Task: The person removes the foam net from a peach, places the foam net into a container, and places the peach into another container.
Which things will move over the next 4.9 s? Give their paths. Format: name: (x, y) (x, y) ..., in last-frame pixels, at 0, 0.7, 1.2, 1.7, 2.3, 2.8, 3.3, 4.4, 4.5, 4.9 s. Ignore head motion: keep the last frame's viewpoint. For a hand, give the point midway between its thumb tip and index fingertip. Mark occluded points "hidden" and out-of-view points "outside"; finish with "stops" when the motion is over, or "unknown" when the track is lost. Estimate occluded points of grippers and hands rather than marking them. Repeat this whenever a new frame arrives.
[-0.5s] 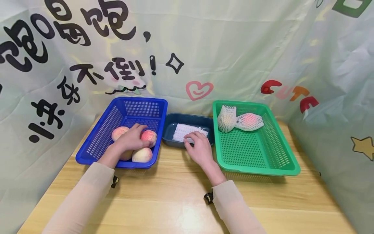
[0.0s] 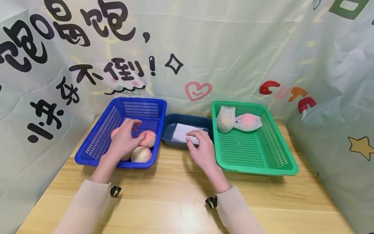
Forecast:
yellow peach: (225, 122) (225, 122) (225, 122) (225, 122) (225, 123) (225, 123) (225, 122) (226, 112) (226, 112) (220, 117)
white foam net: (226, 119) (226, 119) (226, 119) (226, 119) (226, 119) (226, 119) (226, 118) (227, 108) (226, 108) (220, 113)
left hand: (146, 128) (129, 157) (129, 165) stops
right hand: (190, 137) (220, 121) (238, 99) (242, 99) (230, 114) (227, 117) (228, 115) (228, 106) (227, 106) (221, 112)

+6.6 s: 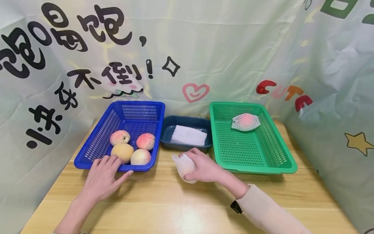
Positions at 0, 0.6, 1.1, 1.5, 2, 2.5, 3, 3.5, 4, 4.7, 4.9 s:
white foam net: (186, 167) (185, 169) (189, 172) (189, 172) stops
left hand: (129, 171) (129, 171) (129, 171) (129, 171) (129, 171) (129, 171) (128, 172) (129, 171) (130, 169) (134, 154) (144, 150)
right hand: (185, 168) (185, 169) (185, 165) (185, 162) (197, 152) (230, 152) (247, 164) (251, 170) stops

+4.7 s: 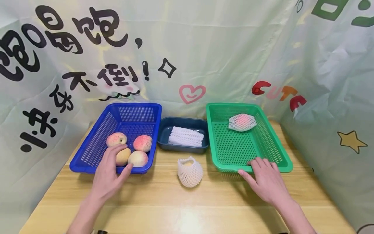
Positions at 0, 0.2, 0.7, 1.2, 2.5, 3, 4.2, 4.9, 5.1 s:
yellow peach: (190, 174) (190, 174) (190, 174) (190, 174) (192, 175) (192, 167) (185, 141) stops
white foam net: (190, 172) (190, 172) (190, 172) (190, 172) (194, 175) (193, 167) (183, 143) stops
left hand: (131, 156) (141, 151) (176, 153) (199, 163) (199, 176) (199, 167) (188, 143) stops
right hand: (247, 170) (247, 170) (247, 169) (247, 169) (247, 169) (247, 169) (245, 160) (210, 130) (202, 131)

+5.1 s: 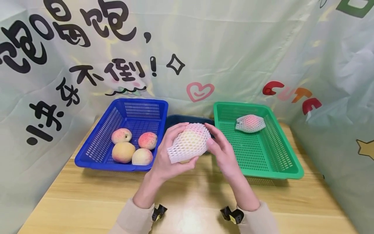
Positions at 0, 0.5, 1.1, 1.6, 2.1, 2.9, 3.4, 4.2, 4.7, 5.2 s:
yellow peach: (192, 141) (194, 140) (199, 140) (211, 132) (211, 132) (206, 135) (202, 138) (197, 140) (193, 141) (191, 141)
white foam net: (189, 143) (191, 142) (196, 142) (207, 133) (207, 133) (201, 137) (197, 140) (193, 142) (194, 140) (201, 140)
left hand: (195, 144) (196, 144) (199, 145) (185, 137) (190, 141) (193, 143) (195, 146) (195, 146) (194, 144) (195, 148)
right hand: (210, 131) (206, 134) (209, 134) (223, 129) (223, 129) (216, 130) (211, 132) (206, 134) (209, 133) (214, 134)

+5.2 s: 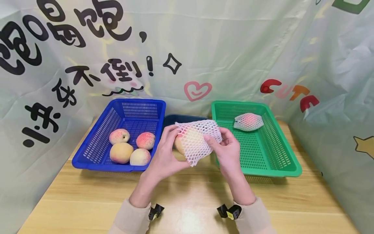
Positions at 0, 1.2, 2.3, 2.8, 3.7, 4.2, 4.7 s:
yellow peach: (189, 141) (133, 129) (125, 113) (128, 120) stops
white foam net: (199, 140) (193, 128) (185, 124) (183, 128) stops
left hand: (193, 147) (135, 130) (125, 111) (127, 117) (128, 108) (132, 106) (128, 145)
right hand: (212, 133) (207, 127) (192, 125) (189, 128) (186, 128) stops

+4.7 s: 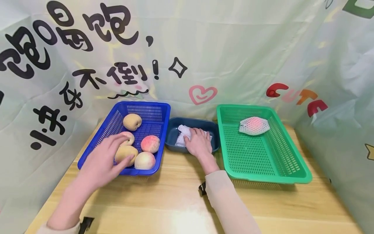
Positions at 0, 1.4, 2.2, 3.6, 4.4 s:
white foam net: (188, 131) (189, 127) (196, 126) stops
left hand: (133, 148) (139, 172) stops
right hand: (190, 132) (192, 130) (227, 126) (255, 118) (255, 121)

